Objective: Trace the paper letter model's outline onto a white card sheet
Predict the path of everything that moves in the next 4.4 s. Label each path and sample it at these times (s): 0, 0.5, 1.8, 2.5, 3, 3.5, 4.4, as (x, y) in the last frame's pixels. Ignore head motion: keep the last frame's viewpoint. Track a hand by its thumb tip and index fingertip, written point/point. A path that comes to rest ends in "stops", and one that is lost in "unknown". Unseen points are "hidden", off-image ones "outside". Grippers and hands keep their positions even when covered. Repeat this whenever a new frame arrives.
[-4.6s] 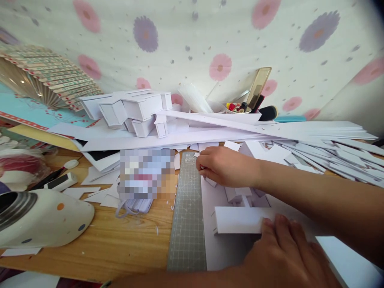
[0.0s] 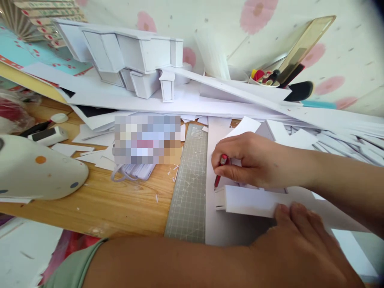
red pencil: (221, 170) (206, 195) (212, 180) (234, 178) (239, 222) (243, 263) (241, 252)
left hand: (328, 254)/(321, 231) (342, 276)/(337, 250) (348, 286)/(338, 246) outside/(333, 244) (306, 225)/(317, 239) (302, 225)/(314, 239) (300, 227)/(313, 239)
right hand: (221, 170)/(221, 179) (208, 200)/(215, 212) (208, 172)/(214, 178) (230, 173)/(234, 178) unknown

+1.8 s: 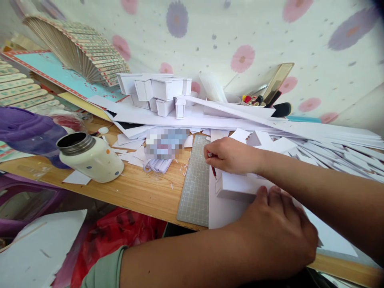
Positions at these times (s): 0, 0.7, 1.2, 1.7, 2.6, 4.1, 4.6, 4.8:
red pencil: (212, 166) (224, 159) (228, 187) (233, 217) (233, 215) (271, 213) stops
left hand: (302, 229)/(299, 208) (305, 248)/(299, 210) (275, 193)/(288, 208) (273, 194)/(287, 209) (271, 194)/(286, 209) (273, 192)/(273, 201) (268, 190)/(272, 199) (269, 191)/(271, 200)
right hand: (210, 161)/(213, 165) (221, 155)/(224, 159) unknown

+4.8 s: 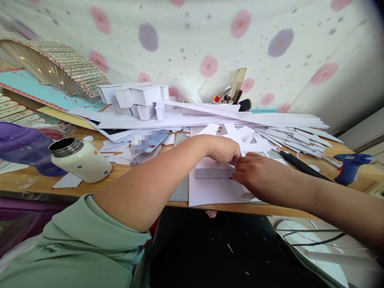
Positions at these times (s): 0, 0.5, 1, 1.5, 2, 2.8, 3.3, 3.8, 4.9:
red pencil: (232, 178) (233, 183) (246, 204) (259, 210) (239, 181) (234, 185) (245, 209) (247, 201) (315, 197)
left hand: (226, 162)/(228, 169) (227, 164)/(240, 174) (229, 165)/(241, 174) (225, 163)/(240, 174) (231, 166)/(242, 174) (229, 165)/(241, 173) (227, 165)/(243, 173) (225, 165)/(244, 173) (236, 168)/(243, 176)
right hand: (245, 178)/(245, 187) (247, 194)/(246, 200) (261, 223)/(261, 231) (277, 220)/(269, 220) (244, 183)/(242, 183) (236, 189)/(238, 194) (251, 213)/(247, 213) (256, 209)/(252, 207) (324, 202)/(322, 199)

